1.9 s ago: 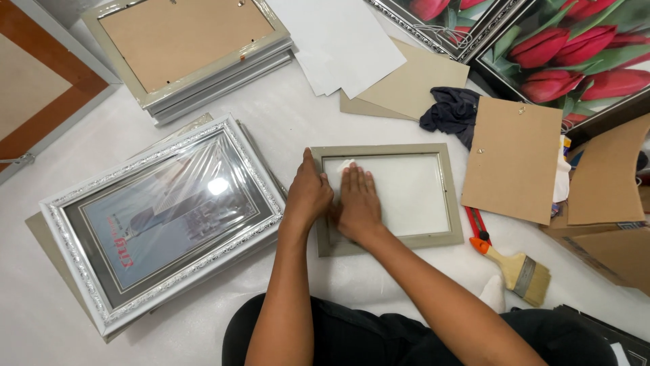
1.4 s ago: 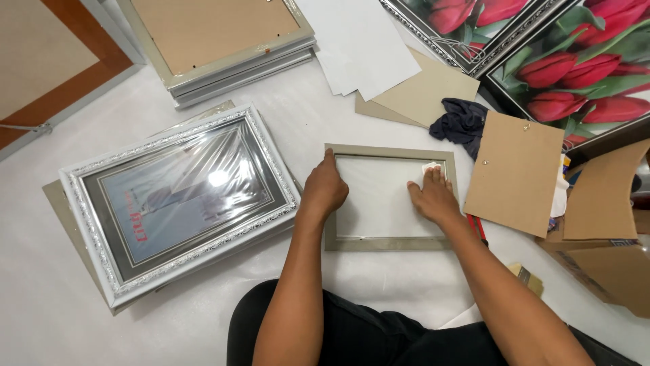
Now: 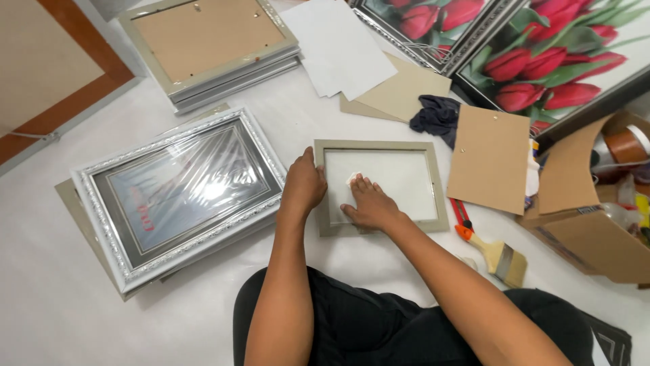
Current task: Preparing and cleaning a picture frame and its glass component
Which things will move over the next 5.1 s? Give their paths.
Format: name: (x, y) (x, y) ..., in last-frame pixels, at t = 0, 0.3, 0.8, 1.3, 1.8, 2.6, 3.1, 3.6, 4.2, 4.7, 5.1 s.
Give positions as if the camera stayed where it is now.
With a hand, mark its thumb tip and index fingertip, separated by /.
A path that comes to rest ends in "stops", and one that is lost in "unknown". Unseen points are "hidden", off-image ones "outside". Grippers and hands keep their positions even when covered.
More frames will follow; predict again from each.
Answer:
small white tissue wad: (354, 180) (338, 159) (331, 197) (327, 175) (323, 155) (343, 159) (352, 181) (355, 187) (358, 162) (377, 202) (373, 157)
left hand: (319, 169)/(310, 152) (325, 167)/(313, 151) (321, 179)/(313, 166) (324, 181)/(313, 163) (322, 178)/(314, 165) (322, 179)/(314, 162) (331, 181)/(317, 161) (335, 189)/(333, 177) stops
right hand: (345, 206)/(355, 184) (334, 182)/(340, 161) (327, 225)/(331, 203) (325, 216)/(325, 186) (332, 195)/(322, 159) (331, 176)/(344, 162) (342, 205)/(352, 186) (345, 210)/(355, 190) (350, 181)/(357, 164) (365, 222)/(375, 206) (362, 170)/(372, 160)

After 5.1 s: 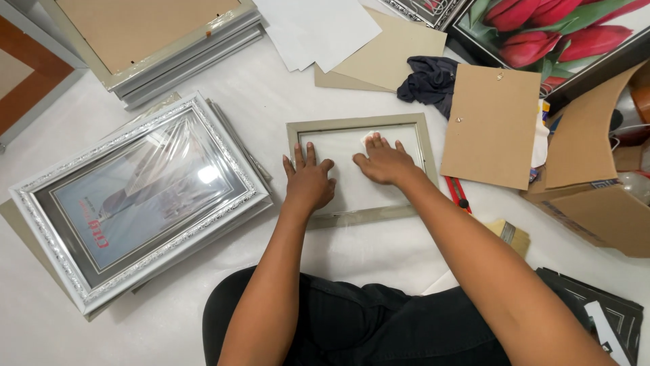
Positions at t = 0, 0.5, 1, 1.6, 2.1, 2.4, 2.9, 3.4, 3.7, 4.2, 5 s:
small white tissue wad: (370, 139) (382, 173) (389, 166) (387, 143) (404, 183) (407, 188) (388, 184) (384, 164) (377, 121) (389, 179) (368, 128)
left hand: (331, 182)/(330, 166) (328, 183)/(328, 166) (327, 186)/(327, 166) (325, 185)/(325, 166) (335, 186)/(328, 166) (393, 224)/(395, 199) (374, 185)/(371, 182) (378, 169)/(376, 166) (371, 129)/(369, 126) (381, 182)/(381, 182) (361, 128)/(362, 129)
right hand: (357, 155)/(370, 141) (374, 195)/(383, 176) (380, 189)/(390, 168) (382, 169)/(388, 144) (417, 195)/(405, 170) (436, 170)/(422, 145) (478, 155)/(461, 127) (491, 148)/(476, 117) (490, 145)/(481, 117) (478, 149)/(471, 124) (468, 149)/(457, 123)

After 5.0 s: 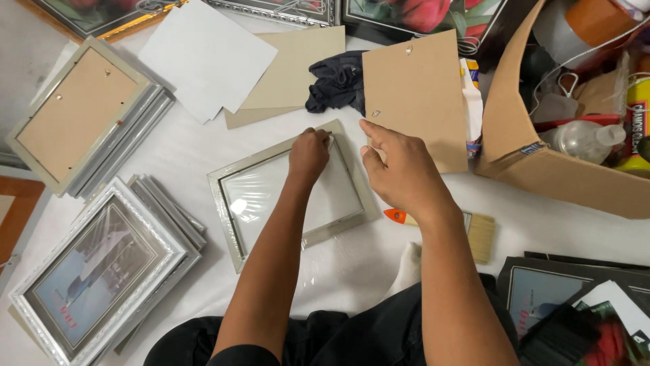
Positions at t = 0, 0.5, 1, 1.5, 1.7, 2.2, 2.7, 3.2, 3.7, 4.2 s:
small white tissue wad: (330, 139) (350, 176) (347, 175) (327, 143) (325, 144) (320, 147) (315, 150) hidden hidden hidden
left hand: (323, 141)/(326, 142) (348, 187)/(346, 188) (341, 189)/(345, 190) (322, 151)/(324, 152) (333, 182)/(334, 185) (334, 197)/(335, 199) (310, 153)/(312, 153) (330, 222)/(332, 223) (298, 176)/(301, 176) (295, 181)/(297, 183)
right hand: (373, 154)/(361, 124) (370, 161)/(357, 131) (363, 166)/(354, 136) (352, 160)/(349, 132) (349, 165)/(347, 135) (349, 177)/(348, 146) (344, 165)/(339, 138) (338, 180)/(339, 154) (335, 181)/(335, 154) (327, 203)/(316, 182)

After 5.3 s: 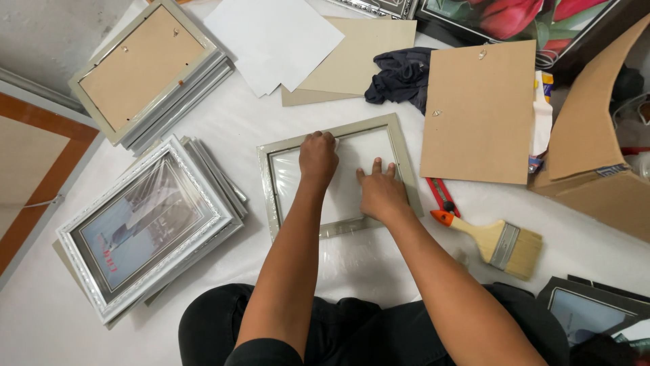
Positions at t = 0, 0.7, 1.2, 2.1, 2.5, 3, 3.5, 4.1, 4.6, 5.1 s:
small white tissue wad: (336, 142) (338, 211) hidden hidden hidden hidden hidden hidden hidden (281, 159)
left hand: (330, 146)/(330, 145) (334, 212)/(338, 214) (312, 166)/(316, 163) (321, 214)/(324, 216) (303, 161)/(306, 161) (311, 191)/(313, 193) (309, 202)/(311, 203) (297, 167)/(298, 168) (304, 228)/(306, 228) (275, 163)/(277, 164)
right hand: (372, 200)/(362, 172) (368, 205)/(360, 171) (364, 206)/(357, 170) (372, 204)/(357, 171) (370, 206)/(358, 171) (371, 205)/(357, 170) (370, 209)/(356, 174) (366, 209)/(357, 174) (367, 211)/(358, 174) (362, 208)/(355, 175)

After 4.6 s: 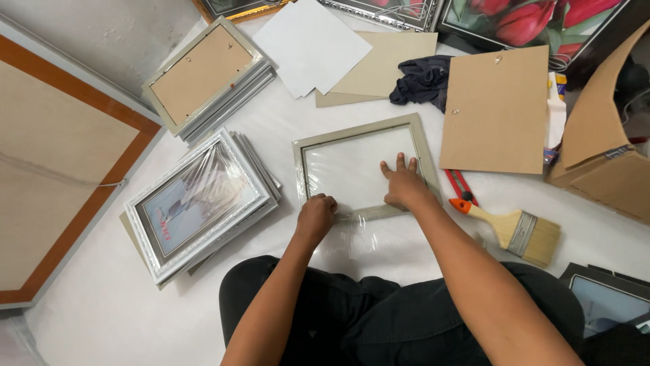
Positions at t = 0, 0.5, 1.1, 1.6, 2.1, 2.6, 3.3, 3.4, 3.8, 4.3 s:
small white tissue wad: hidden (317, 149) hidden hidden hidden (336, 210) (331, 197) (331, 197) (335, 202) (338, 182)
left hand: (333, 209)/(334, 210) (311, 152)/(313, 153) (324, 208)/(326, 212) (314, 178)/(317, 178) (314, 159)/(317, 159) (331, 207)/(332, 205) (325, 182)/(326, 186) (316, 175)/(317, 179) (296, 159)/(299, 159) (295, 159)/(301, 157)
right hand: (391, 197)/(384, 164) (386, 194)/(382, 166) (393, 195)/(388, 166) (389, 200)/(395, 193) (379, 199)/(390, 200) (367, 205)/(365, 193) (352, 207)/(346, 202) (347, 209)/(340, 203) (340, 206)/(339, 203) (345, 185)/(343, 181)

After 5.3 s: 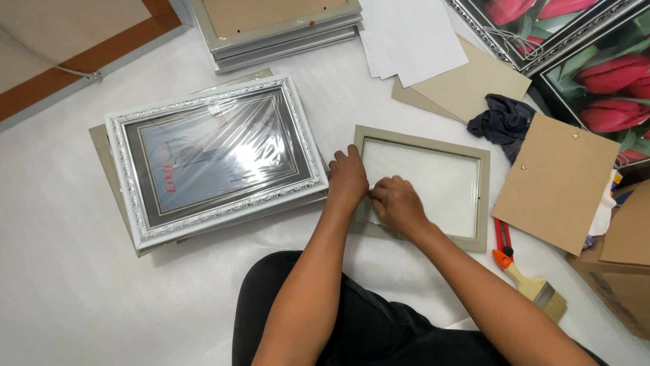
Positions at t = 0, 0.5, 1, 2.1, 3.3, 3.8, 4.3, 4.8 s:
small white tissue wad: (371, 193) (378, 158) (384, 208) (403, 208) (419, 185) (429, 174) (428, 209) (441, 157)
left hand: (358, 180)/(351, 156) (357, 176)/(350, 150) (368, 182)/(378, 165) (377, 199)/(378, 168) (403, 207)/(407, 177) (403, 204)/(406, 175) (399, 202)/(399, 173) (396, 201)/(397, 172)
right hand: (376, 200)/(372, 199) (386, 163)/(380, 161) (389, 217)/(383, 215) (411, 215)/(405, 212) (427, 190)/(421, 187) (438, 179)/(432, 177) (439, 215)/(433, 212) (449, 160)/(442, 158)

